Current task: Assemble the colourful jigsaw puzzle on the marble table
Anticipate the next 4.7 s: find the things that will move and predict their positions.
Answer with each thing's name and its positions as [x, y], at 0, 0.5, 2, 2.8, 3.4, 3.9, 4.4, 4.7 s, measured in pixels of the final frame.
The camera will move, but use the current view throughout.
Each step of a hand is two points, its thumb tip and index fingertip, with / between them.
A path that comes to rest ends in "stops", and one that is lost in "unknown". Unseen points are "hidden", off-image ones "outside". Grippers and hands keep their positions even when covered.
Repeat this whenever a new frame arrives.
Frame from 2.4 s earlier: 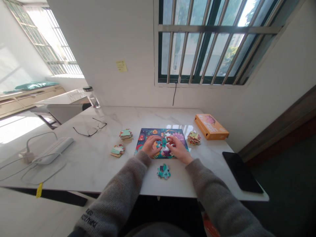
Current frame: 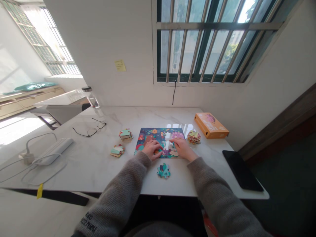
teal spotted jigsaw piece: [163, 170] [163, 171] [164, 147] [164, 143] [165, 142] stops
left hand: [162, 153]/[162, 151] [164, 181]/[165, 169] [160, 154]/[161, 152] [161, 148]/[162, 145] [161, 147]/[162, 140] [164, 143]/[161, 139] [158, 144]/[161, 140] [161, 148]/[162, 143]
right hand: [175, 142]/[168, 141] [173, 143]/[169, 141] [168, 143]/[164, 140] [169, 143]/[166, 139] [168, 147]/[166, 137] [167, 147]/[165, 137] [173, 142]/[171, 137] [172, 142]/[170, 139]

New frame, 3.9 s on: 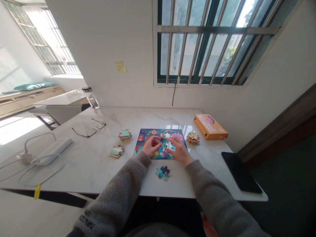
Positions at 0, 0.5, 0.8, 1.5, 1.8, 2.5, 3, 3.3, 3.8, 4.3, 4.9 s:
teal jigsaw piece with dark blue flower: [163, 172] [163, 172] [163, 172] [163, 172] [163, 172] [163, 172] [164, 171] [165, 166] [165, 146] [164, 140] [167, 145]
left hand: [163, 144]/[160, 140] [157, 145]/[160, 140] [160, 149]/[162, 144] [164, 145]/[166, 141] [165, 148]/[168, 143] [163, 148]/[166, 145] [162, 148]/[166, 145] [162, 147]/[165, 145] [161, 152]/[163, 141] [160, 147]/[161, 140] [162, 153]/[164, 144]
right hand: [166, 148]/[164, 138] [172, 143]/[170, 138] [172, 143]/[169, 140] [171, 143]/[168, 141] [172, 143]/[168, 141] [167, 156]/[165, 156] [164, 181]/[164, 172] [165, 174]/[166, 166] [168, 148]/[165, 136] [171, 144]/[170, 135] [174, 143]/[171, 140]

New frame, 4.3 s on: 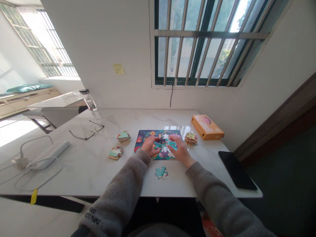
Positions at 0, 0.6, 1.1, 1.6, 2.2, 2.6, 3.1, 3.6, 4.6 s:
teal jigsaw piece with dark blue flower: [162, 141] [166, 146] [167, 146] [166, 144] [162, 144] [162, 146] [166, 144] [164, 146] [168, 145]
left hand: [159, 148]/[160, 141] [161, 153]/[163, 145] [162, 153]/[167, 144] [164, 152]/[164, 142] [161, 147]/[162, 139] [164, 151]/[162, 145] [162, 147]/[163, 141] [165, 150]/[162, 148] [165, 147]/[163, 148]
right hand: [169, 145]/[169, 136] [172, 144]/[169, 140] [170, 146]/[168, 140] [170, 146]/[168, 140] [172, 145]/[171, 142] [171, 143]/[173, 144] [170, 146]/[168, 139] [174, 145]/[171, 144] [170, 145]/[170, 142]

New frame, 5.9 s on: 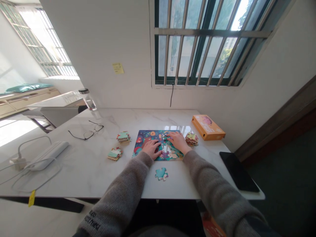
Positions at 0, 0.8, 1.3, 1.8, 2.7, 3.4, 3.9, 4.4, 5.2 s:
light turquoise jigsaw piece: [161, 174] [161, 174] [161, 174] [161, 174] [165, 159] [170, 147] [168, 147] stops
left hand: [162, 151]/[161, 143] [161, 151]/[161, 144] [161, 151]/[161, 144] [160, 151]/[162, 145] [160, 148]/[162, 145] [168, 155]/[169, 143] [164, 153]/[167, 148] [161, 150]/[163, 148] [162, 151]/[165, 150]
right hand: [168, 138]/[167, 136] [164, 141]/[163, 137] [164, 146]/[163, 139] [163, 169]/[161, 162] [166, 161]/[163, 153] [173, 149]/[172, 141] [171, 153]/[168, 148] stops

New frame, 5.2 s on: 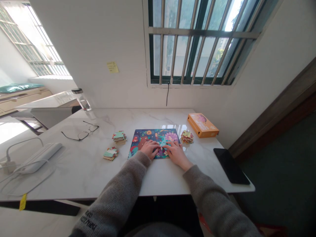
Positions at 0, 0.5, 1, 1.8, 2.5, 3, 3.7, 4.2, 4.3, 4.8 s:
colourful assembled jigsaw puzzle: [156, 143] [156, 143] [156, 143] [156, 143] [156, 143] [151, 125] [151, 112] [151, 108] stops
left hand: [158, 149]/[161, 149] [160, 152]/[162, 150] [161, 150]/[161, 149] [147, 172]/[151, 163] [149, 165]/[148, 154] [152, 149]/[149, 140] [152, 130]/[149, 125] [151, 125]/[149, 121] stops
right hand: [168, 150]/[162, 147] [167, 151]/[162, 147] [166, 153]/[161, 147] [173, 170]/[167, 161] [168, 162]/[165, 153] [163, 148]/[162, 141] [159, 130]/[160, 124] unknown

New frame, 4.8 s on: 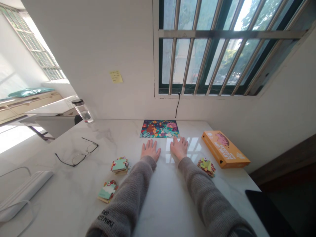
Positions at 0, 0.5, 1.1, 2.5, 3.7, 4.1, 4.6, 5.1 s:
colourful assembled jigsaw puzzle: [159, 128] [154, 128] [137, 128] [132, 131] stops
mint green and white jigsaw pieces: [108, 190] [108, 190] [108, 190] [108, 190] [112, 188] [112, 188] [161, 187] [171, 194]
left hand: [159, 148]/[156, 141] [159, 168]/[156, 156] [151, 184]/[151, 168] [149, 183]/[150, 168] [114, 193]/[109, 191] [111, 194]/[109, 191] [158, 197]/[158, 192] [167, 199]/[170, 193]
right hand: [173, 142]/[175, 137] [170, 142]/[171, 136] [153, 143]/[154, 136] [181, 188]/[176, 174] [182, 188]/[176, 176] unknown

